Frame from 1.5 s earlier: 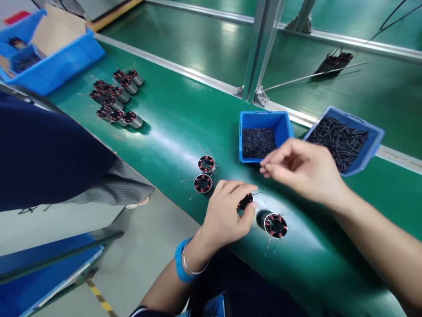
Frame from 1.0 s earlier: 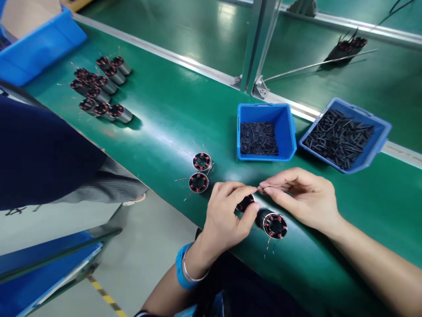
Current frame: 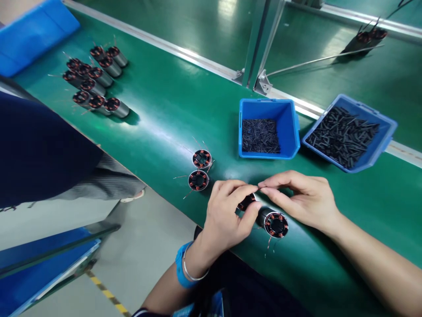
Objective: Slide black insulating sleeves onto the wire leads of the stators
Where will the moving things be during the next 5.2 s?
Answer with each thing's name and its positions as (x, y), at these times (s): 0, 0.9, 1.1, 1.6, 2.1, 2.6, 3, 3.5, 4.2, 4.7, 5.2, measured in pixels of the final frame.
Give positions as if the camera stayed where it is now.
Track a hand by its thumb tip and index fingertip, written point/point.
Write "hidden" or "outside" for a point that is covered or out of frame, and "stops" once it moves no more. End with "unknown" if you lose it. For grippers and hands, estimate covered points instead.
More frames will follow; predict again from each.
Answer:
stator with copper windings: (245, 202) (245, 202) (244, 201) (244, 203) (244, 203) (256, 210) stops
stator with copper windings: (198, 180) (198, 180) (198, 180) (198, 180) (198, 180) (198, 180) (198, 180) (229, 199) stops
left hand: (257, 201)/(258, 189) (257, 200)/(259, 189) (254, 203)/(250, 185) (255, 212)/(238, 174) (257, 214)/(241, 184) (201, 197)/(194, 180) (215, 214)/(224, 182) (244, 204)/(239, 183) stops
right hand: (265, 190)/(266, 187) (268, 193)/(260, 188) (267, 192)/(260, 191) (253, 199)/(249, 198) (263, 205)/(249, 207) (253, 139)/(251, 137) (257, 131)/(255, 133) (252, 179)/(253, 175) (245, 184)/(247, 179) (245, 183)/(249, 179) (250, 185)/(243, 179)

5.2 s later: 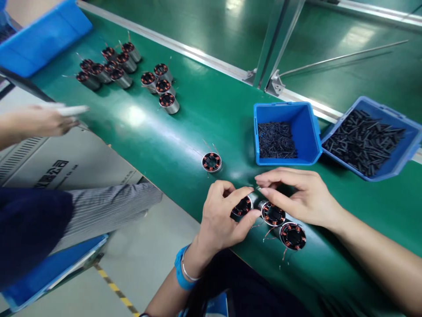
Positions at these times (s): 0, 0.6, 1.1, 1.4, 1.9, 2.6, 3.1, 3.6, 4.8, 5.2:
stator with copper windings: (241, 206) (240, 209) (236, 208) (237, 207) (236, 207) (249, 210) stops
stator with copper windings: (212, 163) (212, 163) (212, 163) (212, 163) (212, 163) (212, 163) (230, 182) (231, 194) hidden hidden
left hand: (258, 210)/(253, 189) (255, 213)/(251, 192) (254, 220)/(235, 186) (252, 219)/(237, 189) (251, 219)/(240, 194) (266, 234)/(254, 198) (232, 186)/(226, 173) (242, 194)/(251, 186) (242, 195)/(258, 190) unknown
right hand: (262, 191)/(255, 185) (255, 194)/(254, 195) (247, 199)/(248, 205) (259, 202)/(244, 203) (251, 199)/(248, 211) (270, 150)/(265, 156) (269, 139)/(272, 140) (261, 180)/(248, 189) (250, 191)/(238, 188) unknown

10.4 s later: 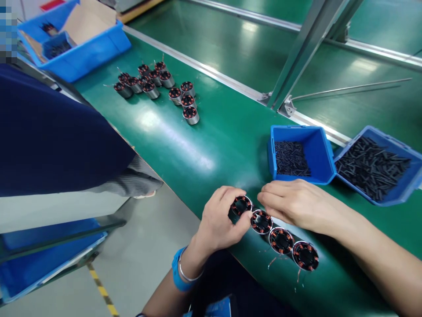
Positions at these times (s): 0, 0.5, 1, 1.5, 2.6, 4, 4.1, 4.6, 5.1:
stator with copper windings: (305, 255) (305, 255) (305, 255) (313, 262) (318, 239) (319, 240) (319, 239) (322, 235) (336, 236)
stator with copper windings: (240, 208) (235, 206) (234, 191) (235, 186) stops
left hand: (246, 211)/(247, 196) (244, 213)/(240, 191) (237, 200)/(236, 187) (264, 249)/(272, 222) (311, 247)/(300, 203) (315, 246)/(323, 222) (313, 245)/(323, 225) (320, 243)/(326, 228) (349, 235)/(346, 228)
right hand: (260, 205)/(263, 207) (244, 199)/(244, 202) (281, 226)/(258, 210) (305, 248)/(296, 237) (310, 223)/(301, 223) (332, 244)/(328, 246) (333, 238)/(329, 242) (363, 223)/(355, 229) (363, 158)/(350, 158)

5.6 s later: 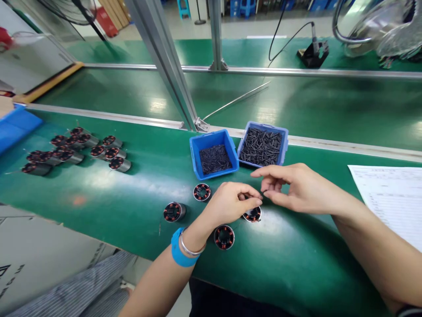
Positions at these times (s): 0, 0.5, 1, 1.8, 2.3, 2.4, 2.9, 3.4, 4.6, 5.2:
stator with copper windings: (224, 237) (224, 237) (224, 237) (224, 237) (224, 237) (224, 237) (224, 237) (224, 237) (224, 237) (234, 232)
black insulating sleeve: (263, 193) (261, 195) hidden hidden hidden hidden hidden (261, 202) stops
left hand: (262, 202)/(261, 202) (260, 202)/(260, 204) (255, 204)/(254, 198) (252, 201)/(251, 200) (252, 201)/(251, 200) (252, 201)/(251, 200) (250, 215)/(246, 203) (250, 199)/(248, 199) (240, 220)/(237, 201) (234, 226)/(219, 199)
right hand: (268, 195)/(250, 182) (266, 193)/(249, 181) (261, 189)/(248, 174) (255, 192)/(237, 179) (255, 194)/(235, 180) (256, 194)/(236, 179) (253, 194)/(233, 177) (257, 147)/(254, 149) (252, 184)/(241, 179) (255, 148)/(253, 148)

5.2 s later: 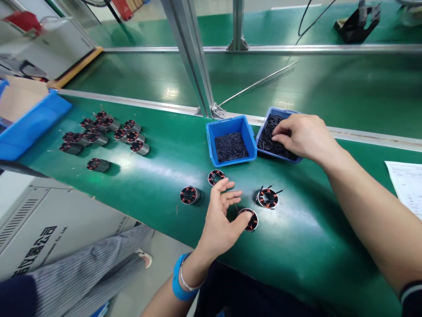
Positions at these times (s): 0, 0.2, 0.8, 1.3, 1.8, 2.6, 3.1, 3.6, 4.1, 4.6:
black insulating sleeve: hidden hidden (259, 203) (255, 204) (250, 200) (253, 205) (254, 208) (252, 209) hidden hidden
left hand: (248, 213)/(234, 186) (254, 219)/(249, 204) (251, 207)/(257, 201) (251, 208)/(254, 203) (251, 209)/(248, 200) (250, 210)/(248, 202) (252, 211)/(249, 202) (251, 217)/(248, 202) (246, 206)/(248, 205) (247, 208)/(243, 197)
right hand: (274, 136)/(272, 136) (279, 132)/(275, 132) (268, 201)/(263, 200) (262, 202)/(256, 201) (256, 204)/(248, 202) (258, 207)/(248, 210) (258, 206)/(253, 212) (257, 211)/(257, 215) (238, 195)/(235, 198) (237, 204)/(233, 201)

